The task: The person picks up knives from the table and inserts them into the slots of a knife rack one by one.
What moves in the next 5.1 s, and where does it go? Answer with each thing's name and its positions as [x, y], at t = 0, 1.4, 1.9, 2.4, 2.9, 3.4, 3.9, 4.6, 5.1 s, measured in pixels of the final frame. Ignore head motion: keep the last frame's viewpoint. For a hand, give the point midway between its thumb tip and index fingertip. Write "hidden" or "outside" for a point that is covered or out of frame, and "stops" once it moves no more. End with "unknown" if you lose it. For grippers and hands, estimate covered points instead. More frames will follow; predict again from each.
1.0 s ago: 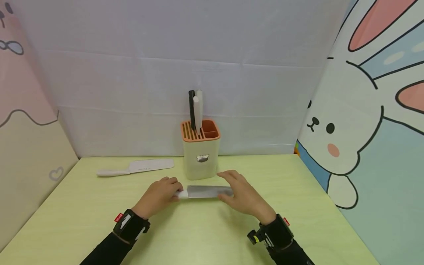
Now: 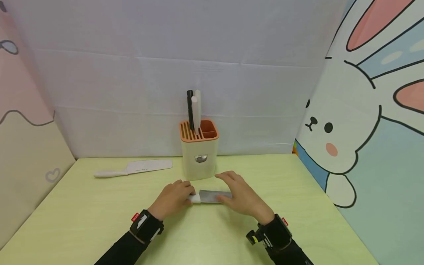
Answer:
white-handled knife with steel blade: [209, 197] [208, 198] [208, 198] [208, 198] [208, 198] [207, 199] [208, 200] [218, 180] [215, 176]
left hand: [191, 200] [188, 194] [188, 177] [182, 169] [178, 166] [176, 166] stops
right hand: [216, 186] [215, 187] [210, 190] [194, 192] [187, 199] [187, 200] [191, 200] [204, 177] [205, 167]

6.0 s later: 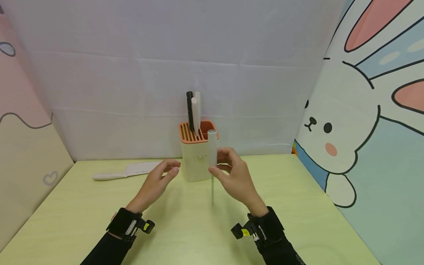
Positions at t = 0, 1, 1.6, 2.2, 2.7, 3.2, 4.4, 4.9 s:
white-handled knife with steel blade: [213, 175] [211, 176] [211, 175] [212, 174] [212, 174] [213, 174] [209, 158] [200, 126]
left hand: [178, 167] [181, 166] [194, 151] [212, 137] [216, 138] [217, 139] [212, 122] [202, 91]

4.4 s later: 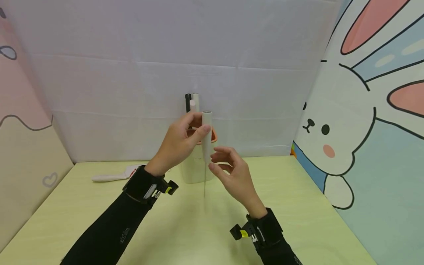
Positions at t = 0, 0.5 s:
white-handled knife with steel blade: [206, 160] [197, 129]
left hand: [209, 125] [198, 95]

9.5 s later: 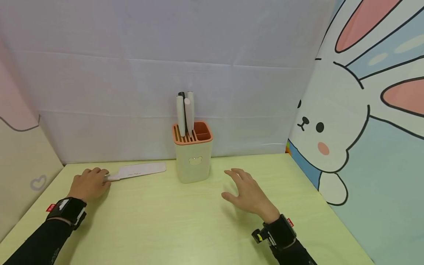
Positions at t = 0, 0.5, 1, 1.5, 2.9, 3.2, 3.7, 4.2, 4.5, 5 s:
all-white cleaver knife: [129, 172] [129, 173] [128, 174] [129, 178] [145, 194] [152, 198] [168, 201] [191, 200] [201, 200] [211, 201]
left hand: [107, 178] [107, 180] [107, 183] [107, 187] [121, 202] [128, 204] [143, 207] [167, 205] [178, 204] [189, 204]

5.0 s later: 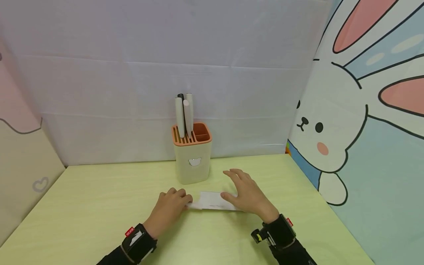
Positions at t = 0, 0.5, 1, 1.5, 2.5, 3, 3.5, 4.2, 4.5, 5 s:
all-white cleaver knife: [210, 201] [213, 203] [213, 204] [212, 204] [212, 204] [214, 204] [214, 204] [216, 195] [216, 191] [215, 182]
left hand: [189, 205] [192, 207] [192, 208] [182, 170] [169, 163] [167, 162] stops
right hand: [222, 183] [223, 183] [223, 183] [217, 187] [185, 204] [187, 208] [188, 208] [194, 188] [196, 183] [199, 171]

